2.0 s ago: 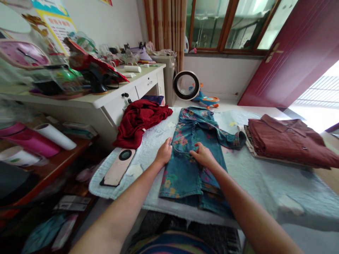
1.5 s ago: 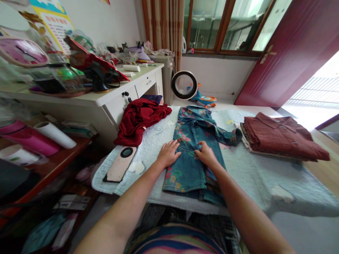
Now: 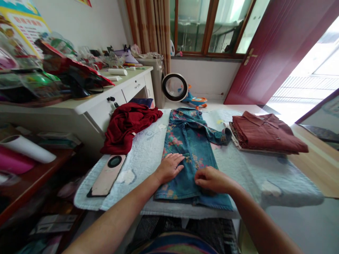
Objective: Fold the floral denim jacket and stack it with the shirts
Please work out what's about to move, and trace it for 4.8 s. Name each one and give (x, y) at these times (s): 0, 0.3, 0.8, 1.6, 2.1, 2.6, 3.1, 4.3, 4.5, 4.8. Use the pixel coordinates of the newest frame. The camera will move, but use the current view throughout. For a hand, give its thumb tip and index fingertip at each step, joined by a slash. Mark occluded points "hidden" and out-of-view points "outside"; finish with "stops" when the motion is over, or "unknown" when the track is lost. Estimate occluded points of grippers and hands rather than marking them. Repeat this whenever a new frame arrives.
floral denim jacket: (191, 151) (190, 153) (190, 153) (189, 150) (189, 148) (188, 146) (187, 144) stops
left hand: (183, 166)/(185, 157) (182, 146)/(183, 140) (184, 146)/(184, 140) (179, 129)/(177, 121) (179, 128)/(176, 122) (173, 122)/(171, 119) (171, 118)/(171, 118) (175, 114)/(177, 113) (173, 115)/(177, 112) (172, 115)/(173, 114)
right hand: (198, 181)/(197, 185) (206, 140)/(207, 137) (214, 135)/(210, 134) (213, 124)/(213, 124) (206, 117)/(207, 114) (190, 125)/(190, 123) (190, 122)/(190, 121) (203, 122)/(205, 118) (204, 123)/(205, 120) (204, 123)/(204, 121)

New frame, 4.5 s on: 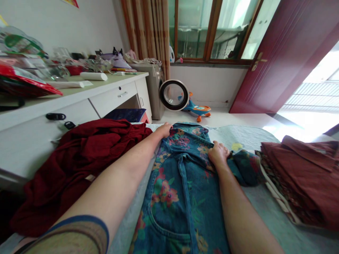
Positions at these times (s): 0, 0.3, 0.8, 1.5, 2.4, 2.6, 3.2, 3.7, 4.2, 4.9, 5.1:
right hand: (213, 149)/(214, 142) (213, 149)/(213, 144) (214, 149)/(213, 145) (213, 149)/(212, 145) (213, 149)/(213, 145) (213, 149)/(212, 145) (213, 149)/(213, 145) (213, 149)/(212, 145) (213, 149)/(213, 145) (217, 144)/(216, 144) (220, 145)/(220, 140)

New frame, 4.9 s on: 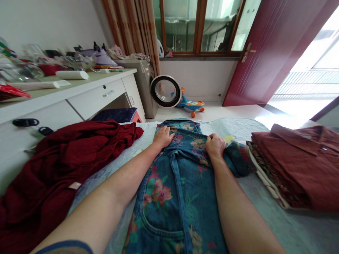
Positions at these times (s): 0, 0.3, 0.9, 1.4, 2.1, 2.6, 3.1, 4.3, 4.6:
floral denim jacket: (178, 179) (178, 179) (180, 182) (184, 185) (188, 188) (187, 191) (186, 189) (181, 182) (180, 181)
left hand: (175, 134)/(171, 129) (178, 136)/(170, 129) (180, 135)/(180, 133) (186, 141)/(180, 132) (189, 140)/(180, 131) (189, 140)/(180, 131) (184, 138)/(180, 131) (175, 141)/(182, 139) (176, 143)/(181, 140)
right hand: (210, 138)/(209, 138) (213, 139)/(212, 133) (200, 142)/(204, 138) (228, 146)/(225, 142) (236, 142)/(238, 142) (244, 132)/(246, 136) (257, 133)/(257, 131) (192, 158)/(187, 152) (192, 157)/(189, 157)

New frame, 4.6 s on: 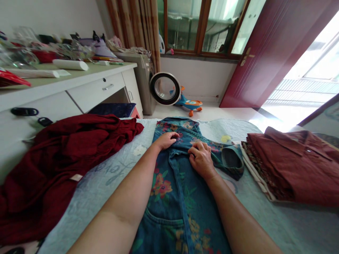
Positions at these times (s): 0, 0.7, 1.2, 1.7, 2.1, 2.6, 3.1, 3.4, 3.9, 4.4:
floral denim jacket: (179, 176) (180, 176) (180, 176) (180, 176) (180, 176) (180, 176) (180, 185) (179, 189) (177, 225) (184, 226)
left hand: (176, 141)/(181, 138) (181, 141)/(177, 131) (182, 141)/(177, 131) (182, 141)/(177, 131) (182, 141)/(177, 131) (178, 134)/(175, 128) unknown
right hand: (191, 154)/(188, 154) (212, 143)/(210, 141) (224, 147)/(229, 149) (226, 150)/(222, 150) (218, 140)/(219, 145) (211, 155)/(202, 150) (195, 228)/(175, 225) (176, 242)/(160, 238) outside (211, 237)/(211, 242)

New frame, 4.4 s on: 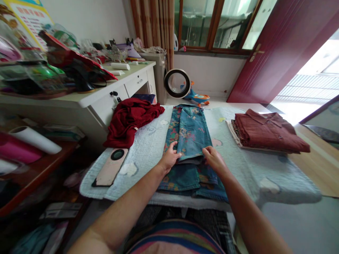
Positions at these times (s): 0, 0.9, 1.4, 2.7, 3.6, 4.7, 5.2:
left hand: (182, 155)/(179, 144) (174, 165)/(174, 157) (171, 167)/(172, 158) (181, 164)/(186, 163) (175, 112)/(174, 107) (183, 116)/(182, 114) (185, 117)/(182, 114)
right hand: (203, 150)/(203, 154) (193, 162)/(191, 161) (192, 164)/(191, 161) (199, 152)/(197, 153) (197, 132)/(194, 125) (197, 130)/(193, 128) (195, 129)/(193, 127)

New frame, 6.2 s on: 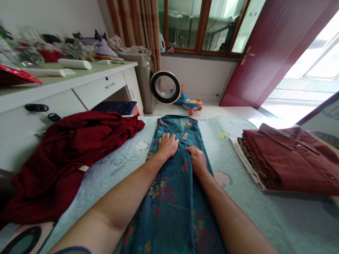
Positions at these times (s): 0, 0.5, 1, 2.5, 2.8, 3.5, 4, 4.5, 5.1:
left hand: (177, 140)/(175, 138) (178, 137)/(178, 135) (178, 136)/(178, 136) (176, 138)/(181, 141) (175, 140)/(179, 141) (177, 139)/(178, 135) (183, 143)/(179, 141) (186, 146)/(182, 137) (188, 150)/(180, 135)
right hand: (186, 152)/(183, 154) (187, 151)/(184, 154) (189, 148)/(187, 150) (183, 147)/(180, 145) (184, 148)/(182, 146) (188, 151)/(187, 155) (192, 152)/(189, 156) (186, 149)/(189, 153) (187, 140)/(185, 131)

